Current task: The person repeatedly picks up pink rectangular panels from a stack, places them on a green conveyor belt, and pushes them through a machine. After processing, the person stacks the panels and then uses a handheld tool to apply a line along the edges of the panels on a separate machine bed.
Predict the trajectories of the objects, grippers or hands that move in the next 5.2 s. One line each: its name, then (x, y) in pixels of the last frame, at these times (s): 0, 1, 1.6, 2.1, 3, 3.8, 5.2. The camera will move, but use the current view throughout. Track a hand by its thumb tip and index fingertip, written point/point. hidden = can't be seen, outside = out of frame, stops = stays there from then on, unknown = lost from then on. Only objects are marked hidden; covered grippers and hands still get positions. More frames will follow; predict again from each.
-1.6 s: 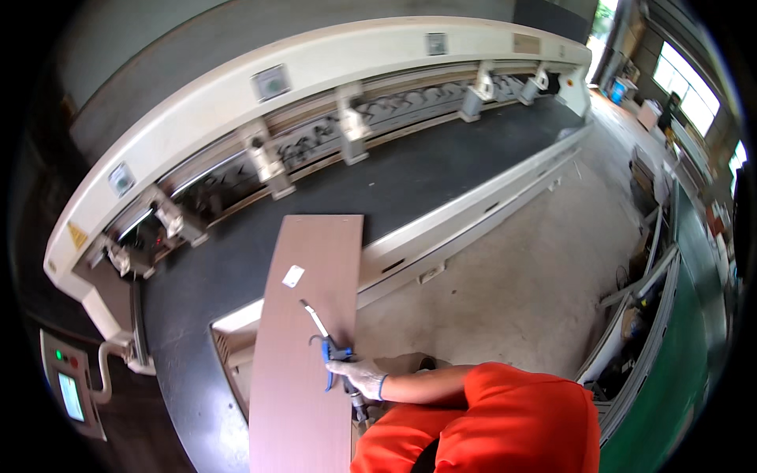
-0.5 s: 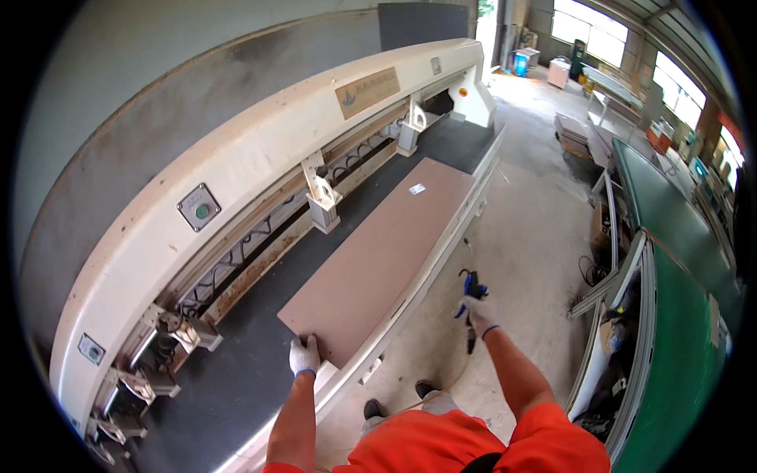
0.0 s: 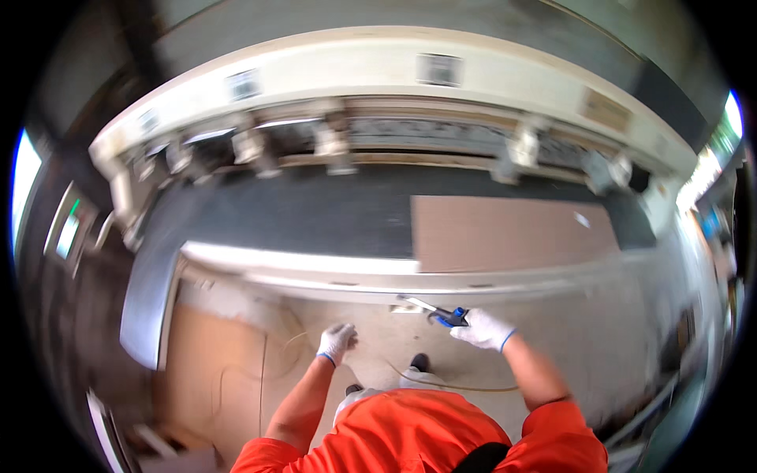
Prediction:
blue and black air blow gun: (450, 317) (164, 404) (96, 384) (103, 405) (114, 437) (137, 337) (176, 326)
pink panel with white label: hidden hidden hidden hidden hidden (121, 399) (143, 289)
left hand: (350, 324)/(353, 326) (196, 455)/(199, 453) (141, 458)/(143, 456) (121, 445)/(130, 444) (126, 457)/(129, 455) (137, 457)/(138, 451) (154, 337)/(146, 327)
right hand: (458, 326)/(466, 325) (169, 412)/(173, 407) (101, 390)/(101, 389) (109, 413)/(110, 410) (115, 441)/(119, 443) (137, 344)/(141, 345) (172, 333)/(177, 334)

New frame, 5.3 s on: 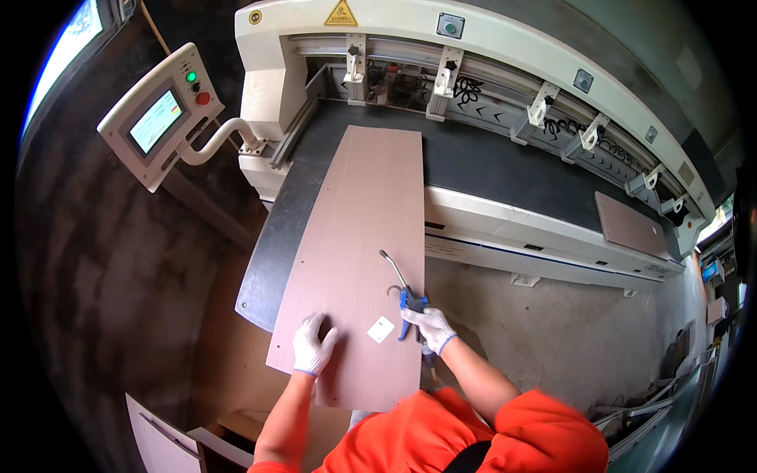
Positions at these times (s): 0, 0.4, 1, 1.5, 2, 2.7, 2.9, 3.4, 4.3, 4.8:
blue and black air blow gun: (412, 303) (463, 305) (442, 264) (435, 259) (436, 245) (463, 108) (471, 73) (454, 206) (517, 355) (588, 339)
pink panel with white label: (364, 251) (434, 263) (417, 225) (407, 217) (407, 209) (403, 199) (408, 203) (406, 211) stops
plain pink panel: hidden (345, 250) (338, 213) (329, 206) (332, 195) (326, 187) (331, 188) (334, 193) (342, 197) (342, 197)
left hand: (338, 338)/(320, 319) (331, 397)/(324, 362) (338, 356)/(322, 308) (298, 298)/(267, 284) (303, 288)/(287, 270) (353, 356)/(342, 310) (355, 349)/(342, 305) (356, 347)/(342, 303) (446, 327)/(441, 295) (414, 253)/(406, 252)
right hand: (402, 315)/(403, 315) (454, 313)/(455, 315) (433, 272)/(436, 277) (428, 264)/(431, 269) (427, 251)/(430, 256) (459, 120)/(468, 122) (468, 81)/(478, 84) (451, 215)/(460, 217) (515, 369)/(517, 363) (581, 337)/(579, 344)

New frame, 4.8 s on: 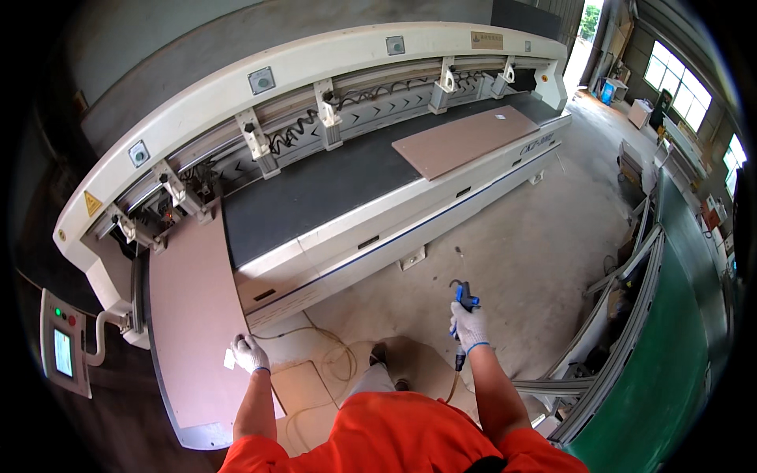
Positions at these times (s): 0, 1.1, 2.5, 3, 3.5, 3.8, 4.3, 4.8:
blue and black air blow gun: (465, 298) (278, 250) (473, 335) (354, 342) (298, 224) (295, 232) (232, 261) (199, 330)
pink panel with white label: (211, 307) (211, 307) (211, 307) (211, 307) (211, 307) (211, 307) (222, 329) (220, 395)
left hand: (246, 335)/(243, 337) (313, 380)/(308, 385) (535, 297)/(534, 295) (515, 307)/(517, 305) (421, 380)/(423, 379) (300, 374)/(304, 371) (285, 402)/(285, 396) (283, 458)/(275, 454)
right hand: (453, 302)/(455, 311) (282, 258)/(289, 255) (480, 326)/(475, 319) (364, 348)/(365, 344) (294, 233)/(303, 235) (294, 242)/(301, 244) (237, 272)/(244, 270) (210, 326)/(190, 325)

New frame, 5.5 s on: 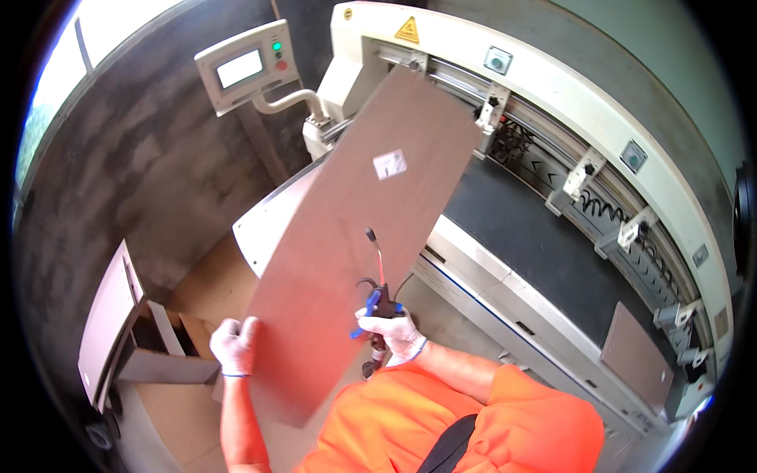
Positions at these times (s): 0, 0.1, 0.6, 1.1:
blue and black air blow gun: (381, 304) (396, 307) (428, 267) (435, 240)
pink panel with white label: (352, 236) (359, 259) (395, 243) (406, 211)
plain pink panel: (284, 213) (284, 213) (284, 213) (369, 159)
left hand: (252, 320)/(242, 335) (276, 318)/(261, 335) (326, 259)/(314, 273) (312, 200)/(294, 188)
right hand: (363, 323)/(362, 317) (376, 319)/(376, 315) (411, 269)/(416, 274) (419, 241)/(423, 246)

